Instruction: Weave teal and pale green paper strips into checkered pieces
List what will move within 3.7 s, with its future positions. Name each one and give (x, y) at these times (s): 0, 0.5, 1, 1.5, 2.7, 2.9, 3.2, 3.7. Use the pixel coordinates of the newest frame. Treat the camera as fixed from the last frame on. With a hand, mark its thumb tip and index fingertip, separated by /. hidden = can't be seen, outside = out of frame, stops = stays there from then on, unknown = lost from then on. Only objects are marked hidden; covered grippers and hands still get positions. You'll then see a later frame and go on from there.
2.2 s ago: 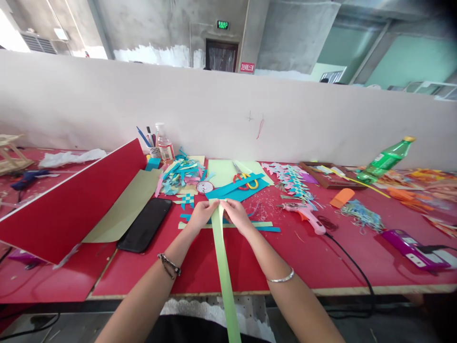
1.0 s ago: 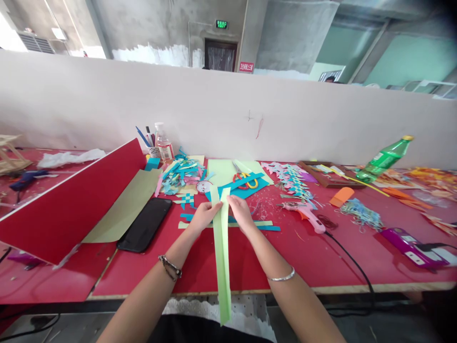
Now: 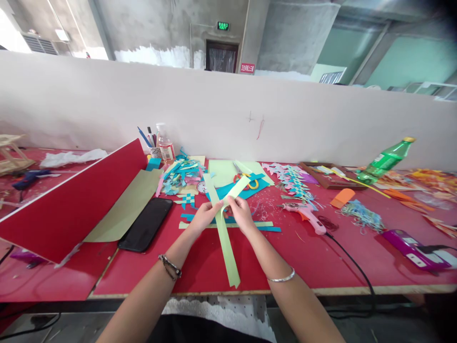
pale green paper strip: (224, 219) (223, 212) (223, 205) (224, 205) (224, 202) (223, 202) (227, 197) (228, 196)
pale green paper strip: (220, 224) (218, 212) (215, 208) (216, 208) (213, 200) (213, 199) (217, 195) (215, 193)
left hand: (224, 201)/(223, 214) (221, 199)/(222, 210) (220, 198)/(219, 211) (219, 199)/(217, 213) (224, 203)/(217, 216) (221, 201)/(214, 214) (223, 202)/(222, 213) (218, 198)/(212, 212)

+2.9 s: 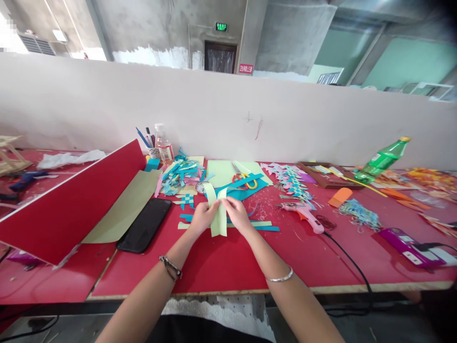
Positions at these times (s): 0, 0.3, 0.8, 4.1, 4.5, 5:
pale green paper strip: (222, 202) (226, 197) (227, 196) (230, 191) (224, 233) (210, 260)
pale green paper strip: (212, 199) (216, 196) (214, 193) (131, 199) hidden hidden
left hand: (220, 201)/(213, 215) (222, 202)/(221, 213) (217, 198)/(211, 213) (140, 208)/(138, 202) (216, 252)/(223, 234) (215, 266)/(217, 250)
right hand: (222, 200)/(229, 209) (228, 196)/(230, 205) (224, 199)/(224, 208) (229, 198)/(232, 202) (226, 243)/(224, 244) (252, 262)/(249, 265)

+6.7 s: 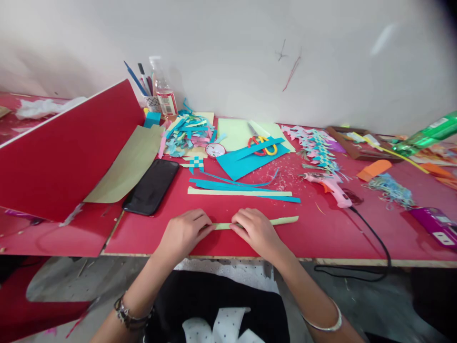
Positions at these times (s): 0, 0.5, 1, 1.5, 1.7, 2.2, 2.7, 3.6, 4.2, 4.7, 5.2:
pale green paper strip: (227, 226) (223, 226) (216, 226) (213, 226) (212, 226) (203, 226) (246, 220) (231, 226) (236, 225) stops
left hand: (212, 225)/(208, 227) (210, 226)/(206, 227) (201, 225)/(198, 228) (194, 224)/(192, 225) (193, 222)/(191, 225) (188, 225)/(187, 227) (181, 225)/(188, 223) (210, 258)/(215, 227) (210, 256)/(215, 225) (210, 256)/(216, 225) (224, 240)/(223, 219)
right hand: (232, 224)/(235, 227) (226, 225)/(228, 229) (217, 225)/(222, 229) (215, 224)/(221, 228) (215, 223)/(221, 227) (207, 223)/(212, 226) (205, 224)/(211, 225) (239, 223)/(244, 228) (271, 224)/(275, 228) (287, 223)/(290, 229) (286, 227)/(286, 226)

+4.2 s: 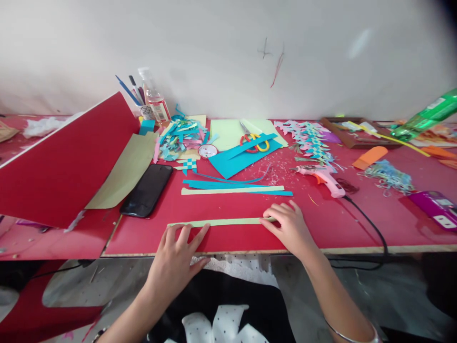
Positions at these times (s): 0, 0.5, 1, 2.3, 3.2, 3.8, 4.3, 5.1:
pale green paper strip: (228, 222) (229, 221) (228, 221) (192, 225) (216, 222) (207, 223) (222, 223) (217, 224)
left hand: (204, 253)/(208, 223) (205, 253)/(208, 223) (217, 236)/(216, 217) (228, 228)/(233, 225) (213, 220)/(206, 227) (204, 220)/(197, 226) (221, 230)/(221, 227) (215, 222)/(208, 227)
right hand: (264, 219)/(268, 223) (279, 217)/(283, 222) (278, 221)/(278, 220) (246, 226)/(242, 226) (240, 218)/(244, 222) (241, 217)/(244, 222) (238, 227)/(234, 229) (234, 219)/(240, 223)

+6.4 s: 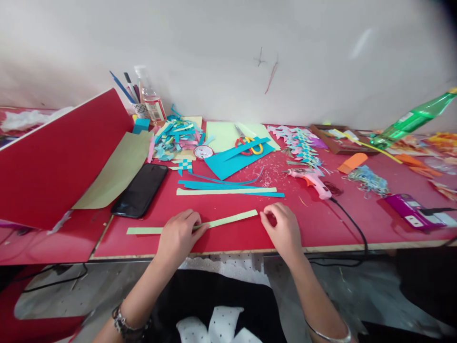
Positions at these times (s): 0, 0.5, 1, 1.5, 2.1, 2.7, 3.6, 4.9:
pale green paper strip: (204, 225) (203, 226) (190, 230) (195, 227) (196, 226) (204, 236) (223, 235) (175, 221)
left hand: (205, 224)/(198, 229) (200, 225)/(194, 228) (170, 231)/(170, 231) (215, 259)/(216, 232) (169, 258)/(161, 228) (198, 257)/(204, 245) (221, 234)/(216, 242) (228, 227)/(224, 228)
right hand: (267, 213)/(266, 216) (218, 254)/(219, 221) (217, 256)/(216, 224) (221, 254)/(216, 224) (220, 256)/(216, 225) (237, 258)/(229, 254) (237, 235)/(235, 242) (237, 230)/(239, 236)

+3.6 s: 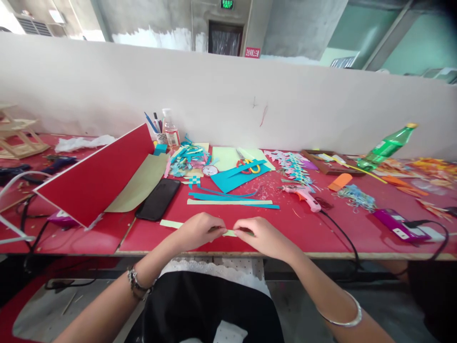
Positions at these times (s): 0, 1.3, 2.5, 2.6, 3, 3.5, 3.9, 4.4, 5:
pale green paper strip: (226, 232) (189, 219) (220, 235) (226, 238) (224, 240) (226, 242) (196, 241) (164, 238) (251, 218)
left hand: (225, 230)/(220, 239) (230, 225)/(227, 228) (221, 236)/(221, 228) (226, 243)/(218, 250) (219, 244)/(220, 257) (224, 246)/(224, 264) (193, 246)/(192, 263) (219, 231)/(214, 234) (171, 207)/(169, 212)
right hand: (237, 231)/(236, 238) (237, 227)/(239, 233) (246, 236)/(246, 243) (244, 237)/(244, 243) (236, 241)/(237, 243) (244, 240)/(242, 246) (272, 226)/(265, 228) (230, 231)/(231, 235) (272, 222)/(272, 232)

